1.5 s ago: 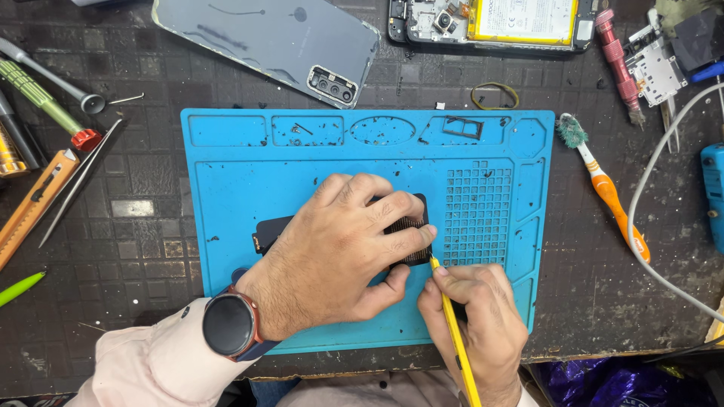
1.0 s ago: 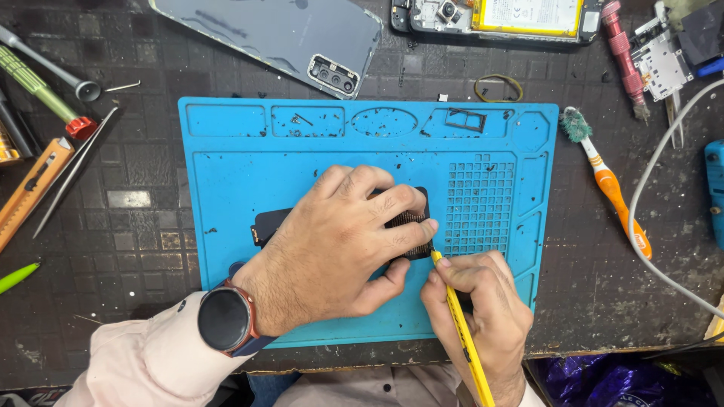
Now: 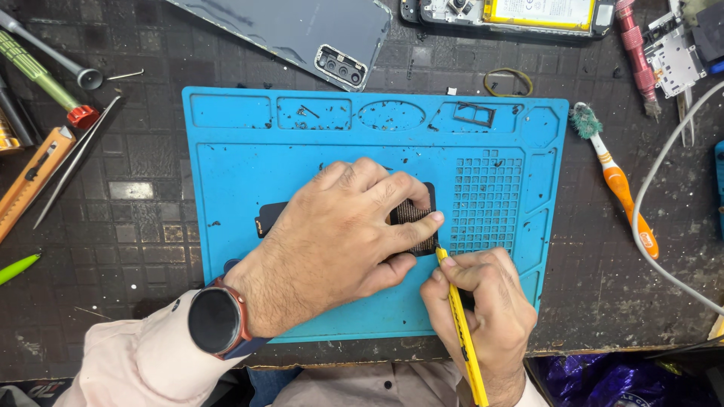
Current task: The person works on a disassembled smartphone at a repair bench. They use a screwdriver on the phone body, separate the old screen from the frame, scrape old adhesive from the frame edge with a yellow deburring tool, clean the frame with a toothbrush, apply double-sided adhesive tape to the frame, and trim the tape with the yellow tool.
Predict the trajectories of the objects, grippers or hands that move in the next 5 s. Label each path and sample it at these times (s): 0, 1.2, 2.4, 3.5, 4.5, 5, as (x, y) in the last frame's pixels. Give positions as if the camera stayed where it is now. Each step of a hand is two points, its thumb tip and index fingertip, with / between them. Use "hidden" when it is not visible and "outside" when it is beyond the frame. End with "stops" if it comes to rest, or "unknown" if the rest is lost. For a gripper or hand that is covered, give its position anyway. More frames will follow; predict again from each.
yellow deburring tool: (463, 327) (460, 332) (461, 331) (517, 268) (513, 257) (513, 259)
left hand: (405, 262)/(436, 224) (401, 265)/(436, 223) (401, 265)/(436, 224) (393, 264)/(425, 215) stops
right hand: (435, 268)/(455, 277) (438, 272)/(457, 283) (436, 269)/(456, 279) (454, 263)/(456, 245) (451, 258)/(455, 243) (448, 260)/(451, 242)

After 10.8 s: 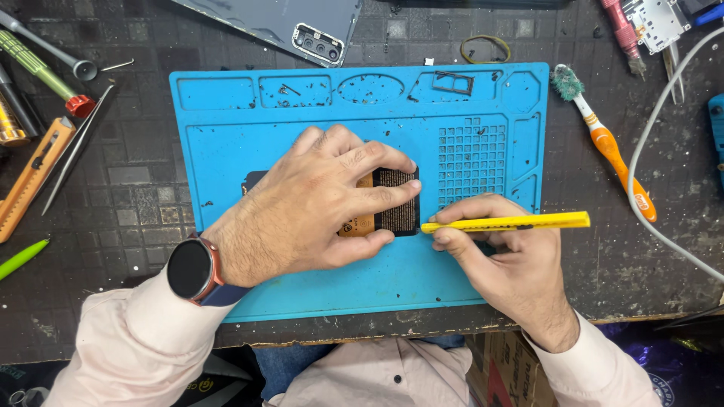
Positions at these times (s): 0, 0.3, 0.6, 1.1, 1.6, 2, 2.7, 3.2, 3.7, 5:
yellow deburring tool: (505, 223) (505, 226) (540, 274) (420, 304) (409, 310) (403, 282) (410, 313) (395, 297) (507, 143) (642, 93)
black phone screen with orange label: (333, 202) (332, 201) (333, 201) (333, 202) (331, 202) (330, 202) (331, 202) (330, 203) (328, 209) (322, 221)
left hand: (383, 242)/(413, 194) (383, 242)/(415, 190) (382, 241)/(413, 188) (383, 241)/(412, 189) (381, 241)/(412, 189) (382, 240)/(411, 188) (383, 239)/(412, 188) (380, 240)/(412, 187) (381, 255)/(399, 196) (371, 252)/(368, 179)
right hand: (441, 234)/(443, 217) (442, 234)/(445, 217) (459, 248)/(457, 241) (415, 290)/(397, 275) (409, 292)/(405, 267) (411, 270)/(406, 259) (412, 301)/(415, 281) (409, 288)/(413, 266) (482, 144)/(498, 129) (608, 75)/(615, 91)

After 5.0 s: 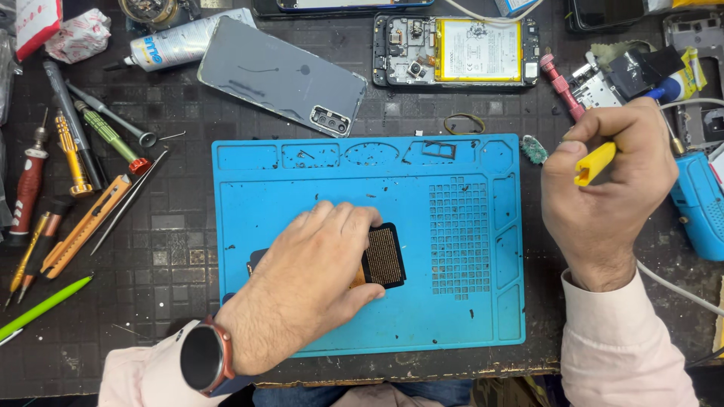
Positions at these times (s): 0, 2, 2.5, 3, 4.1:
yellow deburring tool: (604, 155) (539, 142) (538, 156) (529, 169) (519, 200)
phone frame with silver plate: (345, 5) (345, 5) (343, 26) (340, 56) (356, 191)
right hand: (574, 141)/(581, 153) (526, 145)/(537, 137) (531, 165)/(535, 147) (533, 177)/(528, 157) (514, 193)/(521, 176)

